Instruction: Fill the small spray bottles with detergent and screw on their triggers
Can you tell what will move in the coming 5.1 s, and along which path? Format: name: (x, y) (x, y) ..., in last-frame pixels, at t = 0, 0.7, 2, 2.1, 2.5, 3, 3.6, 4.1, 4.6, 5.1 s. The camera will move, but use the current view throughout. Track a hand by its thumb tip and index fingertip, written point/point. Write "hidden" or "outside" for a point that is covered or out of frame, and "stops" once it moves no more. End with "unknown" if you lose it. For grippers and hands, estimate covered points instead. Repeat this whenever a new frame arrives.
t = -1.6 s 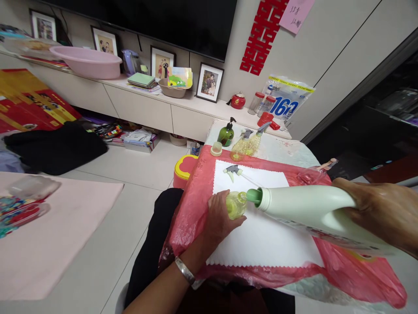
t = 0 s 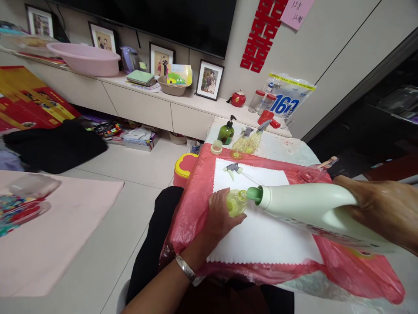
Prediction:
large pale green detergent jug: (325, 213) (324, 213) (325, 213) (325, 213) (325, 213) (324, 213) (324, 213) (324, 212) (315, 195) (309, 181)
right hand: (345, 205)/(344, 200) (346, 207)/(340, 199) stops

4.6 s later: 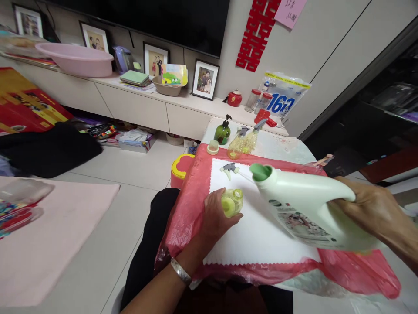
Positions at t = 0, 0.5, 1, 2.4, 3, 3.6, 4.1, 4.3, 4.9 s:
large pale green detergent jug: (312, 193) (306, 180) (305, 194) (322, 200) stops
grey and pale green spray trigger: (229, 168) (229, 168) (229, 168) (234, 152) (287, 151) (254, 179) (245, 182) (244, 183) (238, 180)

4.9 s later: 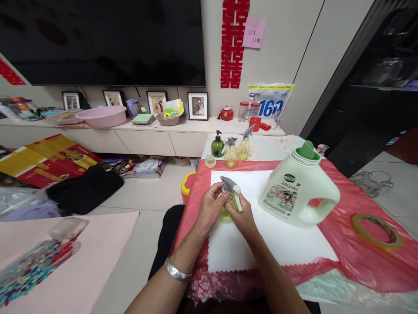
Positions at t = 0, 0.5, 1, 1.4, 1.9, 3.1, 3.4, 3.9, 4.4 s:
grey and pale green spray trigger: (230, 186) (230, 180) (235, 181) (235, 178) (234, 192) (231, 193) (230, 193) (227, 196) (231, 195)
left hand: (231, 192)/(228, 185) (231, 188)/(226, 183) (234, 189)/(228, 188) (233, 187)/(227, 185) (231, 198)/(229, 195) (225, 197)/(227, 193) (222, 197)/(225, 193) (226, 197)/(228, 194) (229, 199)/(231, 194)
right hand: (224, 201)/(225, 191) (224, 200)/(224, 192) (224, 201)/(225, 193) (223, 201)/(224, 191) (225, 203)/(224, 196) (233, 198)/(223, 195) (231, 200)/(222, 195) (230, 203)/(226, 198) (234, 197)/(228, 194)

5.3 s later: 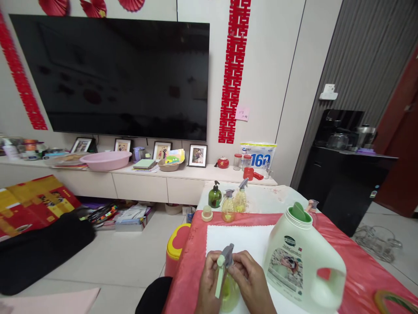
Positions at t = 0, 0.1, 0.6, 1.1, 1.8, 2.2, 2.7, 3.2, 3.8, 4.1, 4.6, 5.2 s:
small round yellow spray bottle: (229, 292) (228, 292) (228, 292) (228, 293) (226, 290) (228, 288) (227, 280) (229, 289) stops
left hand: (226, 266)/(226, 261) (225, 266)/(227, 261) (225, 267)/(226, 257) (225, 268)/(223, 257) (229, 273)/(225, 260) (231, 274)/(225, 257) (234, 270)/(229, 257) (230, 266)/(226, 255) (227, 267)/(226, 257) (224, 266)/(225, 260) (229, 266)/(227, 258) (229, 265)/(227, 257)
right hand: (230, 263)/(227, 263) (230, 263)/(226, 262) (230, 265)/(225, 259) (229, 267)/(224, 264) (229, 269)/(226, 267) (230, 269)/(229, 263) (229, 268)/(234, 261) (234, 271)/(231, 258) (232, 268)/(231, 261) (230, 270)/(232, 263) (230, 273)/(233, 263) (232, 269)/(229, 269)

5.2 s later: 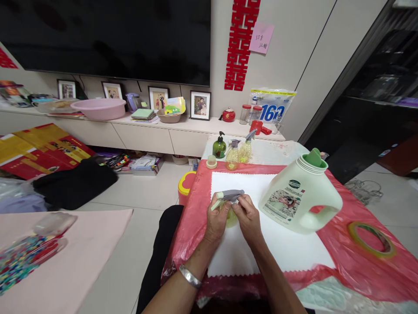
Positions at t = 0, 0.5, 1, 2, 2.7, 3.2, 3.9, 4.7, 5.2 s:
left hand: (231, 200)/(229, 195) (227, 200)/(228, 197) (229, 201)/(228, 196) (229, 204)/(234, 204) (235, 203)/(232, 197) (234, 202)/(232, 195) (228, 201)/(234, 198) (237, 206)/(237, 200) (236, 203)/(232, 197)

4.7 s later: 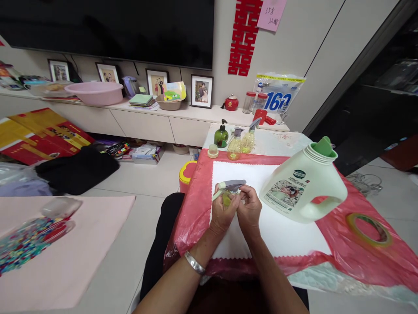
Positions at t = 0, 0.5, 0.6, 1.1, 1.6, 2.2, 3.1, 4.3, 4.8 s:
left hand: (239, 194)/(238, 189) (238, 192)/(234, 186) (237, 192)/(233, 185) (233, 191)/(235, 188) (229, 190)/(237, 192) (230, 192)/(234, 193) (229, 194)/(236, 194) (229, 193)/(235, 194) (229, 194)/(234, 198)
right hand: (234, 195)/(239, 190) (238, 197)/(238, 187) (241, 194)/(236, 186) (238, 193)/(234, 190) (235, 194)/(236, 191) (235, 192)/(234, 197) (230, 192)/(237, 193) (231, 193)/(231, 191) (231, 193)/(231, 191)

